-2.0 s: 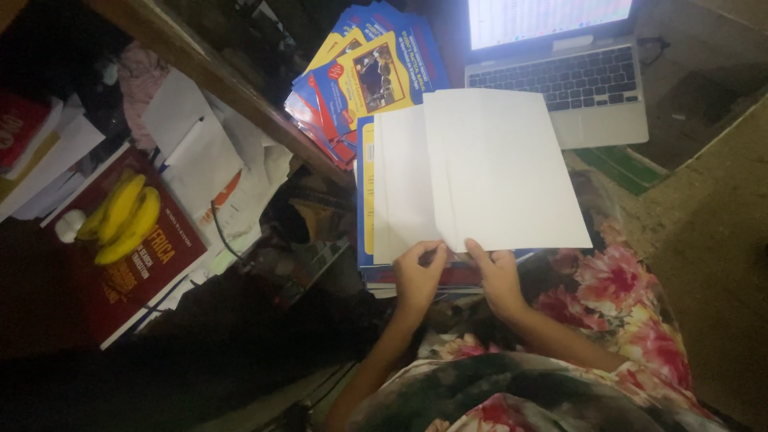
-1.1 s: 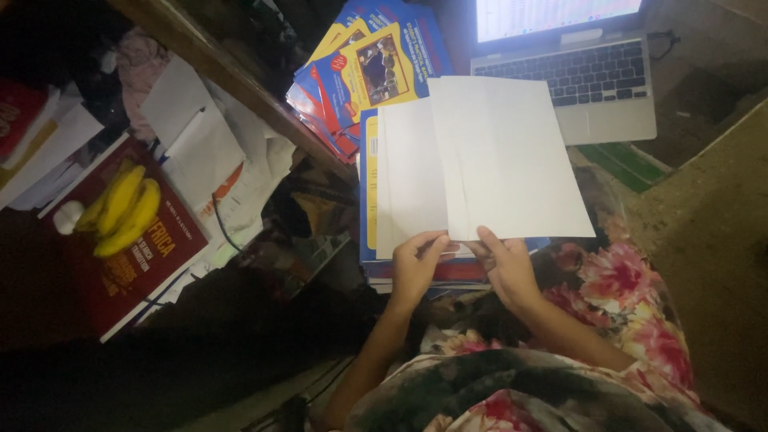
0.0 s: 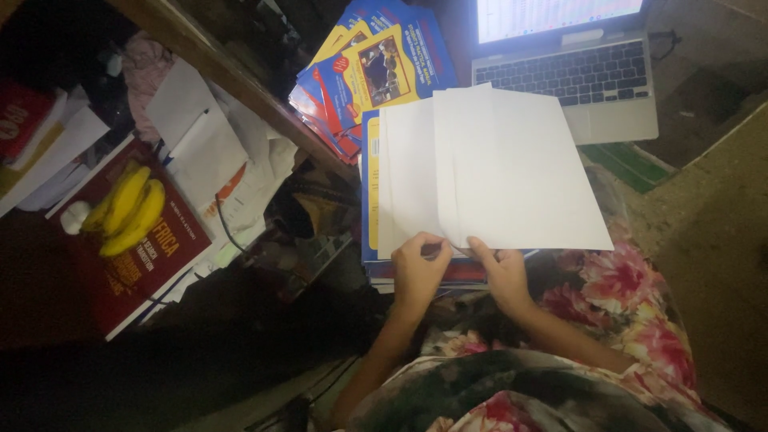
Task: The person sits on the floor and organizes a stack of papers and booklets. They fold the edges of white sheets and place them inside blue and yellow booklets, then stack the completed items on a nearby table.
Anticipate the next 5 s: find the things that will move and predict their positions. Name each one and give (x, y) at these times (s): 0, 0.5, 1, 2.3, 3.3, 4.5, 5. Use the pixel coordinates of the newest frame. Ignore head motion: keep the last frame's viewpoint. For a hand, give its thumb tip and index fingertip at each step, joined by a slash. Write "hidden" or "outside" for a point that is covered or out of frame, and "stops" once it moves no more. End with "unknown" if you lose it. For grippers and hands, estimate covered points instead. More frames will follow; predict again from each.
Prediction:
blue and yellow booklet covers with white backs: (518, 168) (513, 166) (508, 166) (496, 165) (499, 162) (466, 271) (501, 261)
left hand: (446, 243)/(443, 242) (448, 247)/(444, 246) (444, 255)/(442, 248) (435, 250)/(436, 246) (342, 325)/(344, 329) (378, 197)/(400, 201) (405, 250)/(404, 219)
right hand: (480, 249)/(480, 245) (487, 247)/(484, 250) (479, 245)/(476, 244) (466, 251)/(483, 234) (513, 229)/(525, 209) (554, 274)/(551, 253) (608, 215)/(660, 183)

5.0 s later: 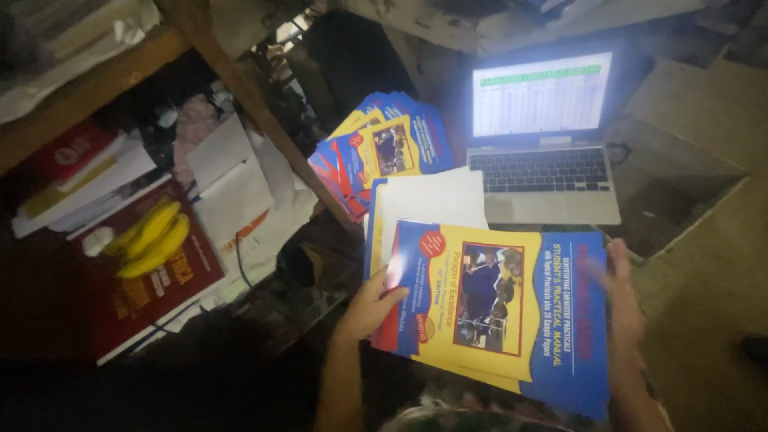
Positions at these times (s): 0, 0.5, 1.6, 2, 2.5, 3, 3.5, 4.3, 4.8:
blue and yellow booklet covers with white backs: (492, 306) (382, 118) (377, 146) stops
blue and yellow booklet cover with white back: (434, 200) (434, 200) (420, 146) (480, 183) (504, 228) (514, 247) (512, 245) stops
left hand: (407, 287)/(407, 261) (352, 147)/(337, 131) (412, 321)/(410, 330) (431, 307)/(430, 306) (419, 331)/(411, 331) (414, 331)/(406, 332) (423, 327)/(418, 324) (410, 311)/(404, 315) (335, 359)/(333, 359)
right hand: (581, 266)/(622, 246) (554, 289)/(565, 269) (493, 284)/(505, 295) (447, 309)/(446, 302) (434, 332)/(430, 324) (434, 334)/(429, 326) (441, 331)/(438, 325) stops

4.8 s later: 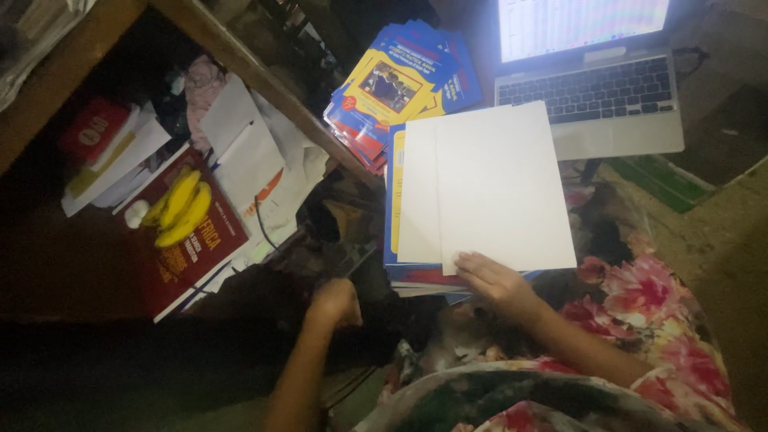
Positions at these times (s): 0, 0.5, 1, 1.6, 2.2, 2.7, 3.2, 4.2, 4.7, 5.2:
blue and yellow booklet cover with white back: (503, 190) (498, 190) (497, 194) (582, 220) (523, 184) (516, 180) (525, 172) (522, 177) (523, 178) (515, 174)
left hand: (363, 308)/(361, 308) (450, 270)/(449, 277) (466, 259)/(463, 257) (478, 238)/(483, 242) (470, 233)/(463, 221) (475, 246)/(460, 220) (469, 246)/(459, 220) (468, 245)/(458, 221) (474, 245)/(463, 222) (468, 245)/(454, 224)
right hand: (467, 281)/(458, 272) (470, 282)/(465, 278) (497, 286)/(489, 280) (635, 271)/(646, 268) (493, 256)/(486, 248) (478, 264)/(472, 260) (470, 265)/(470, 264) (477, 267)/(472, 263) (484, 262)/(485, 263) (497, 255)/(494, 255)

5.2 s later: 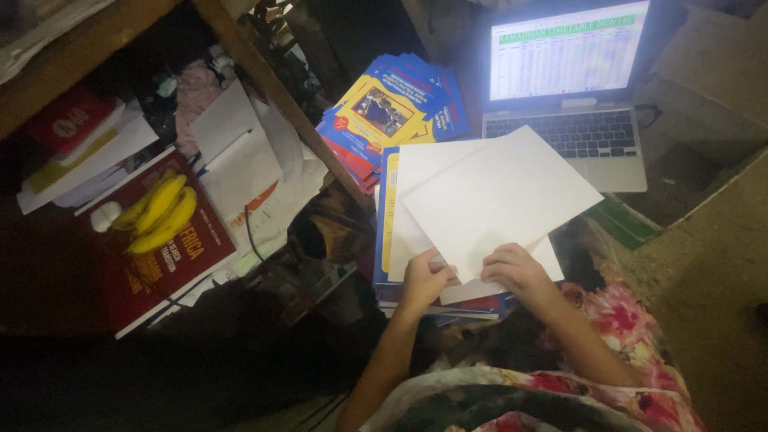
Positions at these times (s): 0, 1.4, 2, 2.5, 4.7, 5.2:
blue and yellow booklet cover with white back: (502, 202) (491, 196) (501, 206) (465, 215) (438, 231) (423, 197)
left hand: (455, 267)/(441, 246) (472, 304)/(467, 275) (471, 273)/(461, 251) (478, 273)/(485, 248) (439, 262)/(448, 252) (418, 245)/(410, 229)
right hand: (486, 277)/(482, 277) (610, 201)/(600, 206) (527, 229)/(524, 231) (537, 228)/(548, 209) (483, 332)/(472, 321) (560, 267)/(563, 238)

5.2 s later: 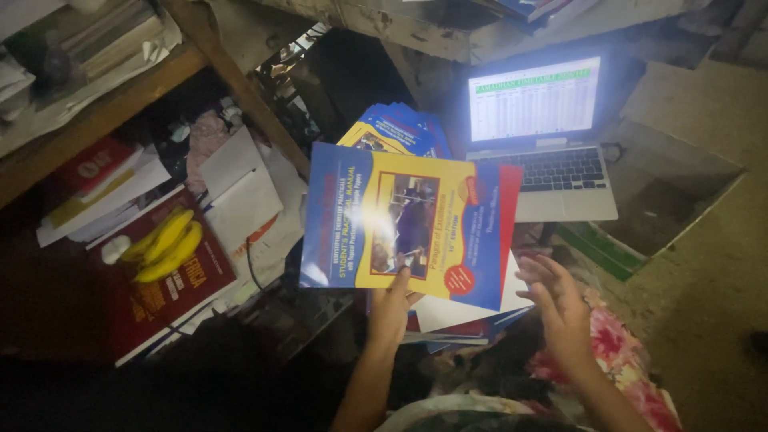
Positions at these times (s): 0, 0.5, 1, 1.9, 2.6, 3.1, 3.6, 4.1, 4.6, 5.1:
blue and yellow booklet cover with white back: (408, 226) (485, 291) (534, 226) (362, 148) (365, 157) stops
blue and yellow booklet cover with white back: (462, 312) (462, 312) (462, 312) (462, 312) (454, 246) (463, 275) (426, 222) (422, 242) stops
left hand: (406, 272)/(399, 258) (442, 313)/(439, 298) (442, 287)/(465, 269) (350, 181)/(324, 164) (358, 272)/(355, 261) (379, 267)/(374, 260) (373, 266)/(361, 263) (386, 283)/(371, 257) (409, 285)/(411, 264) (408, 284)/(411, 263)
right hand: (534, 286)/(537, 259) (584, 274)/(545, 260) (540, 283)/(558, 284) (542, 284)/(532, 275) (518, 292)/(523, 284) (570, 288)/(571, 276) (513, 266)/(504, 246) (453, 291)/(443, 283) (422, 294)/(421, 290) (416, 293)/(415, 289)

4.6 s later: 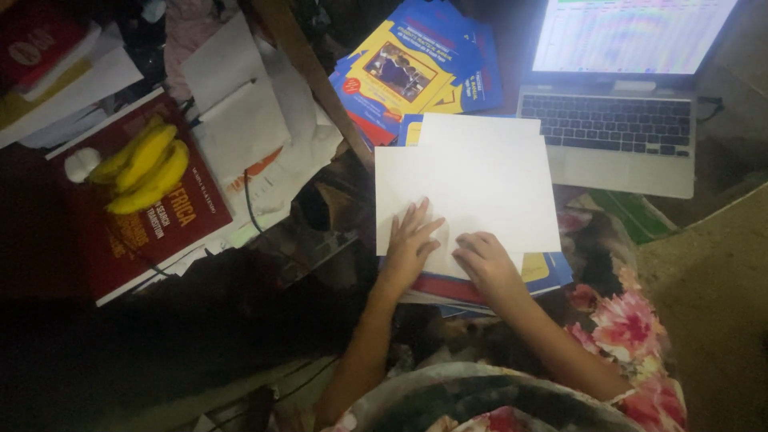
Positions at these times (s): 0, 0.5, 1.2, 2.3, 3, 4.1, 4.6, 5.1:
left hand: (439, 243)/(445, 220) (439, 242)/(445, 219) (438, 241)/(446, 219) (436, 242)/(444, 220) (436, 241)/(444, 222) (435, 240)/(444, 222) (493, 253)/(499, 234) (497, 251)/(500, 229)
right hand: (455, 258)/(454, 253) (449, 256)/(448, 251) (462, 254)/(456, 248) (492, 251)/(490, 246) (590, 245)/(593, 238) outside (700, 275)/(711, 277) (537, 249)/(545, 236)

